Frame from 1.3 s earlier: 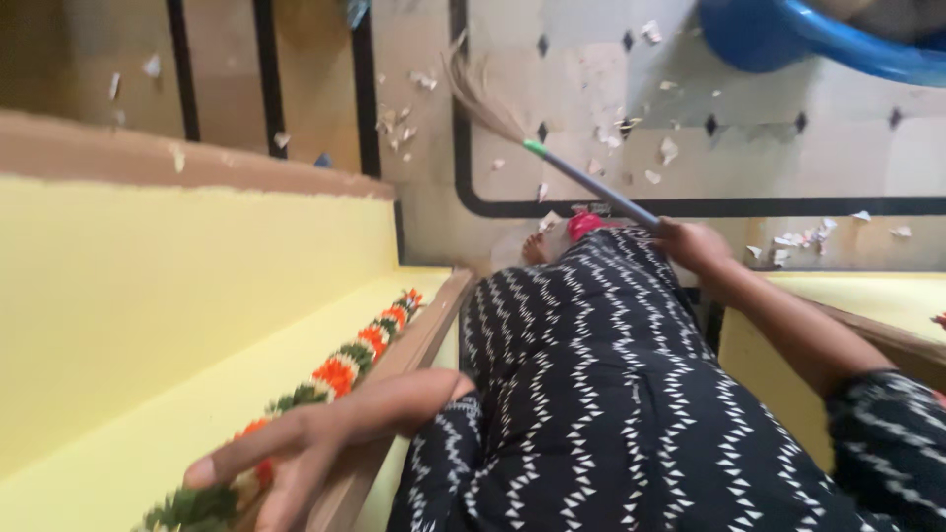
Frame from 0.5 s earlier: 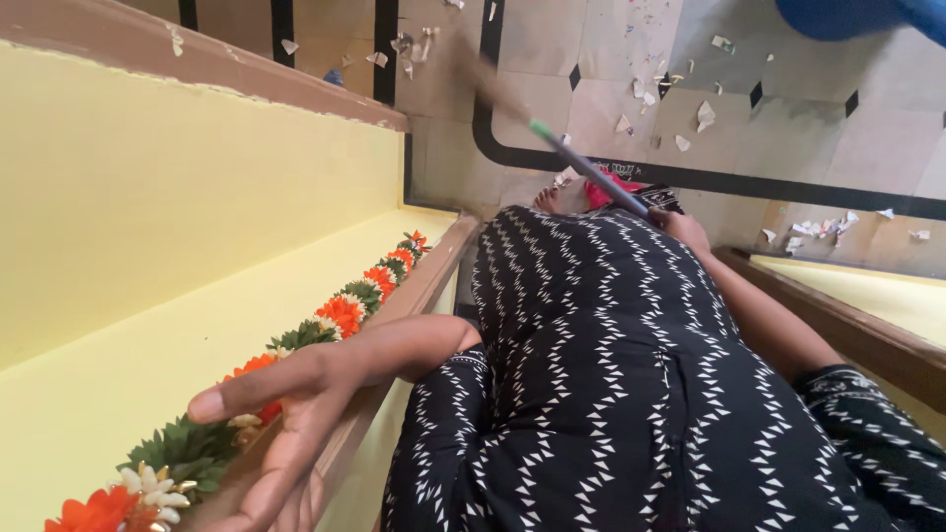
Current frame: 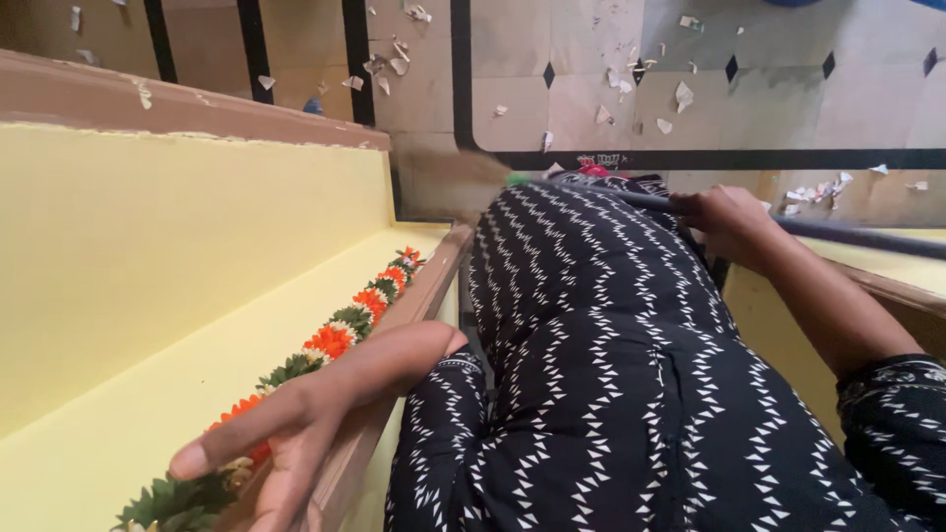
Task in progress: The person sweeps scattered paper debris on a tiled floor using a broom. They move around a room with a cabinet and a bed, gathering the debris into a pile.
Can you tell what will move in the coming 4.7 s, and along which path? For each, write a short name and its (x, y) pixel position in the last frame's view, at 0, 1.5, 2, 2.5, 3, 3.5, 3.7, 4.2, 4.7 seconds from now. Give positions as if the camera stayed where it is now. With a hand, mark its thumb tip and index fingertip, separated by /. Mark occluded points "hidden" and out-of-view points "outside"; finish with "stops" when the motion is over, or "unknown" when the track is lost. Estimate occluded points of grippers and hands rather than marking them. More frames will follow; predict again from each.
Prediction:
grass broom with blue-grey handle: (628, 198) (767, 164) (628, 162) (620, 70) (588, 29) (591, 12) (563, 22) (498, 51) outside
left hand: (254, 384)/(211, 477) (577, 249)/(570, 204) (523, 210)/(503, 172) (498, 55)/(470, 3) outside outside outside outside outside
right hand: (695, 226)/(677, 205) (790, 229)/(807, 229) (684, 205)/(690, 190) (642, 86)/(649, 83) (602, 59)/(614, 51) (579, 42)/(599, 41) (546, 51)/(566, 52) (506, 62)/(503, 57) (503, 24)/(509, 25)

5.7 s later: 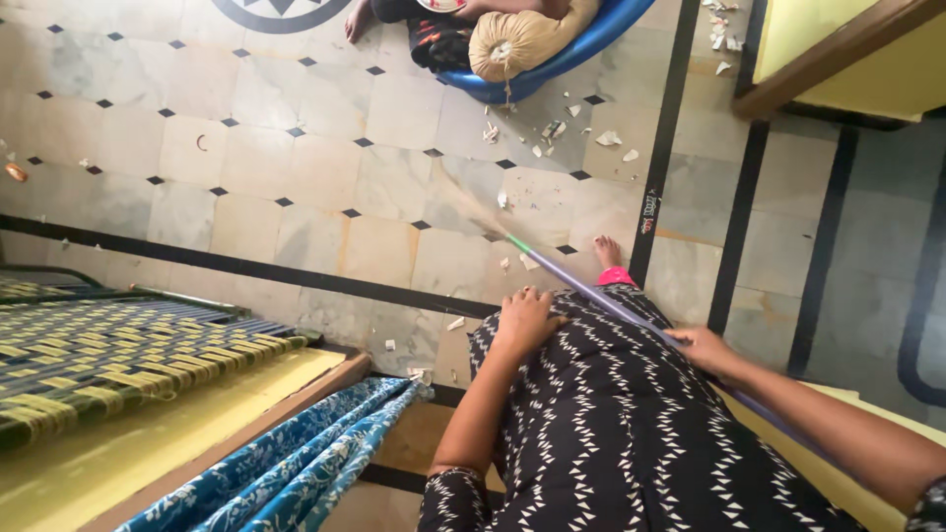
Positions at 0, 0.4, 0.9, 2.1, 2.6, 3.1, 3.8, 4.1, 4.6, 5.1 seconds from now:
grass broom with blue-grey handle: (579, 287) (583, 270) (680, 244) (658, 283) (634, 287) (659, 313) (660, 321) (667, 308) (808, 325) (767, 422)
left hand: (565, 321)/(549, 294) (570, 318)/(554, 293) (582, 311)/(570, 284) (588, 295)/(580, 263) (587, 297)/(575, 273) (593, 295)/(582, 270) (585, 302)/(574, 277) (589, 304)/(580, 276) (584, 315)/(576, 286) (575, 318)/(568, 290)
right hand: (662, 344)/(654, 333) (673, 349)/(662, 340) (704, 343)/(700, 345) (689, 344)/(686, 346) (672, 319)/(676, 304) (679, 329)/(676, 316) (679, 335)/(673, 322) (719, 354)/(720, 333) (907, 432)/(917, 433) (767, 433)/(774, 453)

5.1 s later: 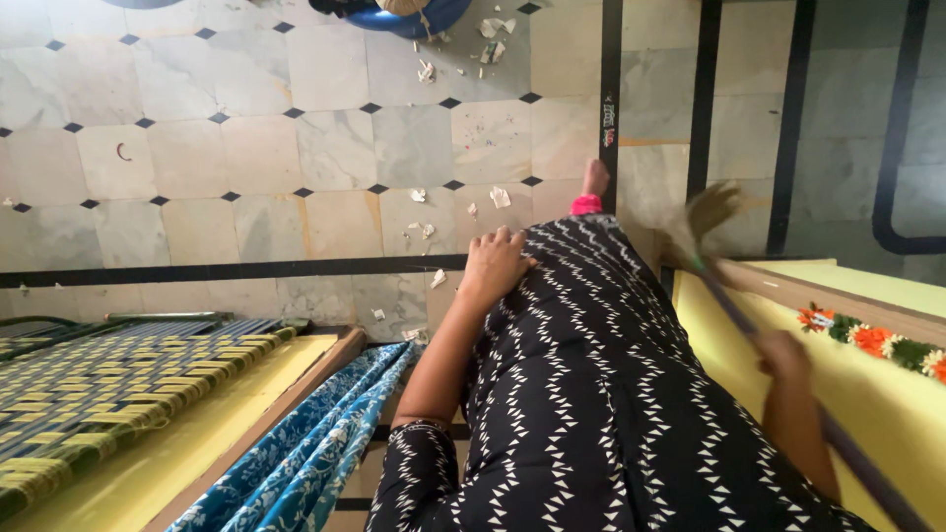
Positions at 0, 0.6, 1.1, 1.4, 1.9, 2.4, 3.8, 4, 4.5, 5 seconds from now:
grass broom with blue-grey handle: (739, 318) (658, 293) (615, 201) (686, 214) (701, 214) (579, 153) (514, 159) (584, 135) (613, 80) (519, 169)
left hand: (532, 263)/(521, 235) (543, 266)/(534, 233) (531, 268)/(518, 239) (539, 253)/(529, 225) (548, 228)/(537, 199) (566, 211)/(551, 189) (568, 224)/(549, 203) stops
right hand: (740, 329)/(749, 346) (660, 296)/(667, 298) (662, 273)/(662, 268) (685, 290)/(683, 287) (692, 242)/(694, 234) (637, 191)/(625, 170) (608, 184)/(592, 164) (653, 182)/(641, 151) (668, 143)/(665, 101) (644, 193)/(634, 187)

